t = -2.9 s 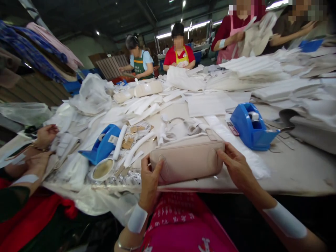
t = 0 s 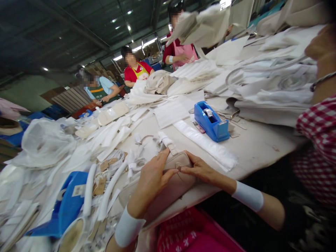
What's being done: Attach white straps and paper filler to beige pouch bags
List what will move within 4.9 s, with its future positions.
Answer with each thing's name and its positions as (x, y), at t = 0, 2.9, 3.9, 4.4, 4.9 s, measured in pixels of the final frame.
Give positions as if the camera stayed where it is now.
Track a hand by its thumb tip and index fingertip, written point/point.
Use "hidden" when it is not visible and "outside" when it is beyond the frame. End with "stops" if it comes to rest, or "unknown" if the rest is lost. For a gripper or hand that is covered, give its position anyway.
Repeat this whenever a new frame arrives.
beige pouch bag with coiled straps: (160, 183) (160, 181) (154, 187) (157, 183) (160, 180)
left hand: (175, 169)/(169, 150) (120, 215)/(124, 210) (120, 197)/(127, 186) (134, 186)/(131, 186) (138, 179)/(132, 181)
right hand: (180, 170)/(176, 159) (192, 159)/(191, 150) (175, 166)/(172, 159) (174, 159)/(176, 153) (170, 155)/(173, 154)

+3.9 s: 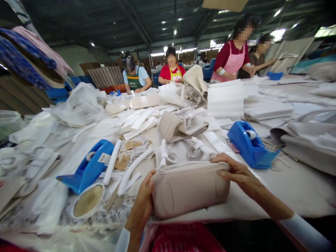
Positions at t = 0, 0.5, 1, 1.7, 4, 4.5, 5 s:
beige pouch bag with coiled straps: (190, 183) (190, 181) (189, 179) (194, 194) (177, 158) (185, 174) (193, 190)
beige pouch bag with wrapped handles: (181, 126) (181, 126) (181, 126) (181, 126) hidden hidden (133, 119)
left hand: (156, 179)/(159, 172) (167, 174)/(160, 173) (167, 169)/(159, 169) (169, 182)/(173, 169) (54, 171)/(75, 180) unknown
right hand: (219, 172)/(213, 164) (213, 164)/(213, 160) (204, 159)/(205, 160) (211, 172)/(213, 174) unknown

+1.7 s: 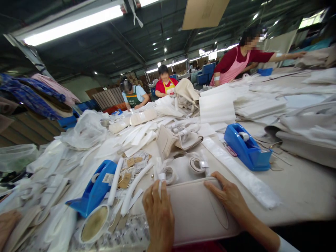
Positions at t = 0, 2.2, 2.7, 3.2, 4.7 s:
beige pouch bag with coiled straps: (192, 206) (173, 171) (183, 186) (193, 202) (191, 207)
beige pouch bag with wrapped handles: (177, 140) hidden hidden (133, 136) (133, 136)
left hand: (167, 196)/(169, 182) (64, 197)/(82, 203) unknown

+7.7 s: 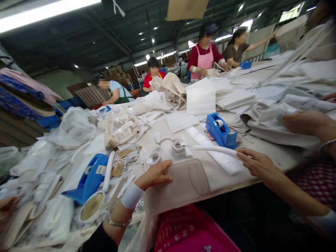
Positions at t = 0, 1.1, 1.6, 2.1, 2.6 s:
beige pouch bag with coiled straps: (176, 182) (177, 180) (180, 176) (179, 181) (179, 184)
curved white foam tube: (215, 148) (187, 160) hidden hidden hidden
right hand: (236, 154)/(233, 154) (202, 160)/(199, 160) (201, 162)/(191, 161) (188, 165)/(187, 165) (192, 165)/(191, 167)

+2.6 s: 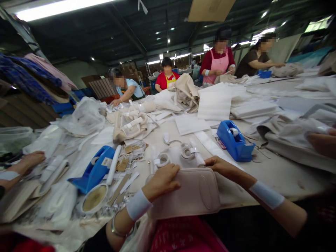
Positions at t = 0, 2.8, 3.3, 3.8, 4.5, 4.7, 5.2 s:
beige pouch bag with coiled straps: (184, 189) (187, 174) stops
brown paper tag with white string: hidden (117, 154) (163, 121) (199, 133) (201, 135) (196, 138) (207, 136)
right hand: (203, 172)/(201, 174) (116, 147)/(116, 147) (159, 101)/(159, 103) (202, 116)/(199, 114) (199, 146)/(199, 121) (197, 141)/(194, 125) (208, 135)/(204, 128)

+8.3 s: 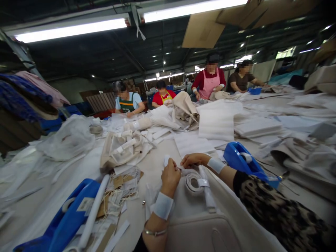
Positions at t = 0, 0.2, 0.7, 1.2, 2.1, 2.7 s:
brown paper tag with white string: (184, 170) (185, 165) (186, 154) (180, 162) (192, 153) (197, 151)
left hand: (176, 171)/(176, 166) (176, 165)/(175, 161) (175, 158)/(170, 158) (174, 159)/(171, 154) (184, 166)/(188, 163) (169, 162)/(173, 158)

